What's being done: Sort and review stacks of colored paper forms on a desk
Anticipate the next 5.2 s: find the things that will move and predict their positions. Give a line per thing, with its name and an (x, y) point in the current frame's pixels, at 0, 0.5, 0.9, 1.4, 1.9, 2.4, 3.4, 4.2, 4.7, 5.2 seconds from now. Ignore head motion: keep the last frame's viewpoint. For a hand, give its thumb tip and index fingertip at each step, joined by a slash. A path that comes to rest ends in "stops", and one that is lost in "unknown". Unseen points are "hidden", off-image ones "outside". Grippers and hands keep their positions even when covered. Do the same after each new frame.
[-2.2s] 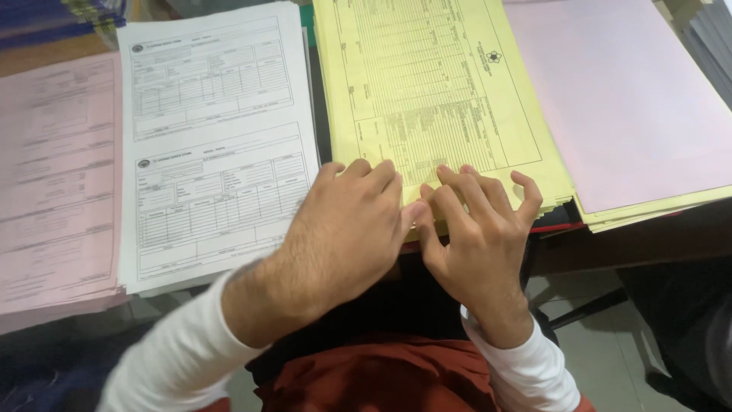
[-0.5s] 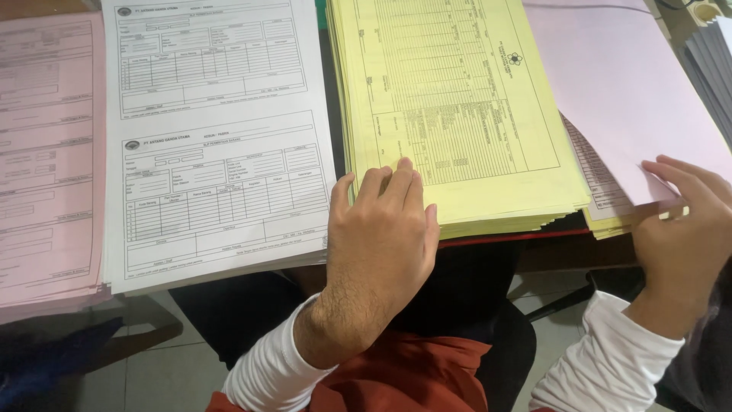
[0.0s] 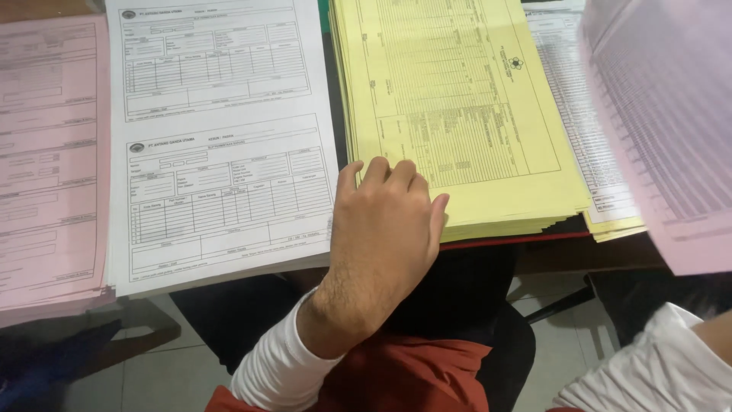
pink form with dense table: (681, 120) (527, 133) (354, 154) (60, 208) (32, 184) (17, 169) (18, 160) stops
left hand: (448, 202)/(416, 198) (423, 241)/(397, 211) (287, 291)/(242, 228) outside outside outside (338, 385)/(336, 389) (457, 341)/(455, 338) (464, 369)/(476, 349) (447, 379)/(447, 365)
right hand: (716, 198)/(697, 177) (648, 195)/(640, 189) (445, 234)/(474, 165) (232, 324)/(204, 268) (45, 349)/outside (31, 324)/(17, 284) (393, 238)/(395, 237) (434, 304)/(425, 298) (343, 313)/(339, 307) (391, 295)/(384, 284)

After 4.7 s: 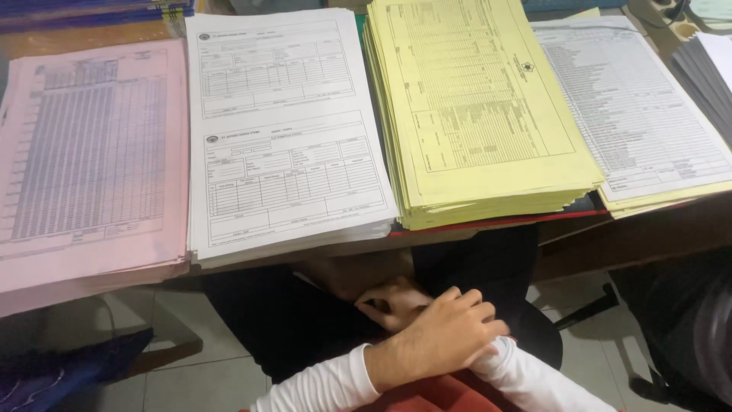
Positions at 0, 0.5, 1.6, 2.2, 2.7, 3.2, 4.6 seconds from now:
white checklist form: (629, 103) (629, 103) (629, 103) (635, 103) (629, 94) (627, 80) (269, 125)
left hand: (494, 348)/(505, 328) (479, 356)/(476, 347) (473, 291)/(483, 288) (506, 207)/(493, 187) (496, 213)/(491, 190) (494, 222)/(484, 197) (277, 259)/(208, 186)
right hand: (372, 303)/(367, 300) (415, 292)/(407, 283) (510, 281)/(504, 277) (617, 180)/(626, 166) (644, 164)/(652, 161) (677, 125)/(683, 132) (337, 232)/(335, 196)

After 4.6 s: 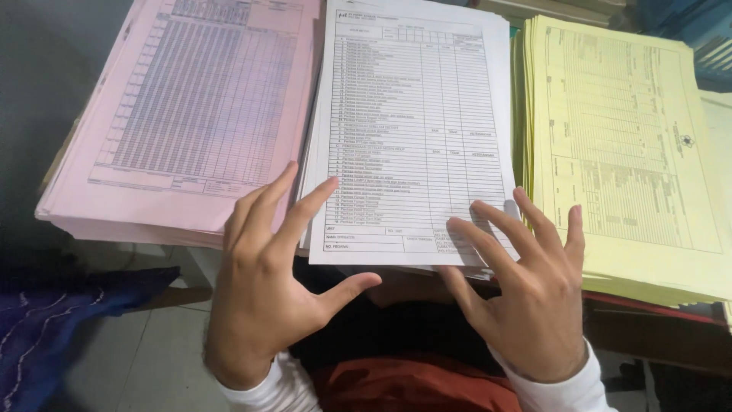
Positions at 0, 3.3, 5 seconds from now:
white checklist form: (409, 132) (470, 117) (470, 117)
yellow docket form: hidden (705, 181) (675, 171)
left hand: (382, 280)/(333, 182) (454, 240)/(441, 219) (607, 235)/(620, 227)
right hand: (439, 263)/(454, 227) (727, 306)/(720, 272) (709, 327)/outside

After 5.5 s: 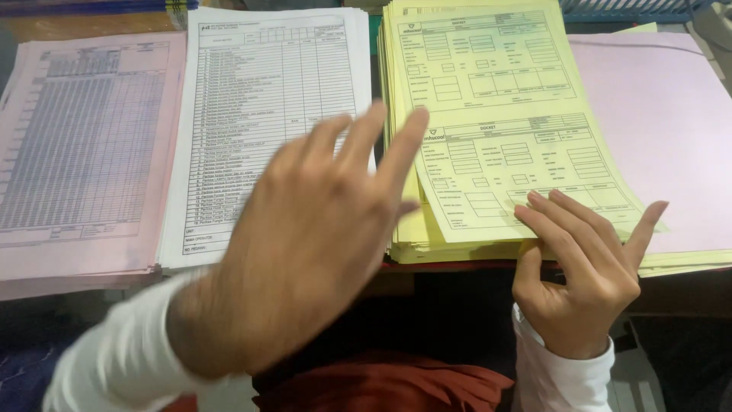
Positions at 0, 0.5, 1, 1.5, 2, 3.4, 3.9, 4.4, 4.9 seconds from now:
left hand: (415, 205)/(419, 103) (470, 28)/(435, 2) (453, 48)/(426, 22) (468, 50)/(417, 35) (447, 263)/(422, 185) (451, 269)/(471, 236) (460, 254)/(458, 241) (447, 265)/(452, 252) (482, 303)/(457, 248)
right hand: (539, 234)/(513, 219) (476, 237)/(497, 209) (467, 210)/(477, 198) (603, 197)/(615, 176) (587, 207)/(613, 182) (452, 86)/(496, 35) (468, 51)/(498, 17) (447, 148)/(478, 103) (567, 135)/(571, 100)

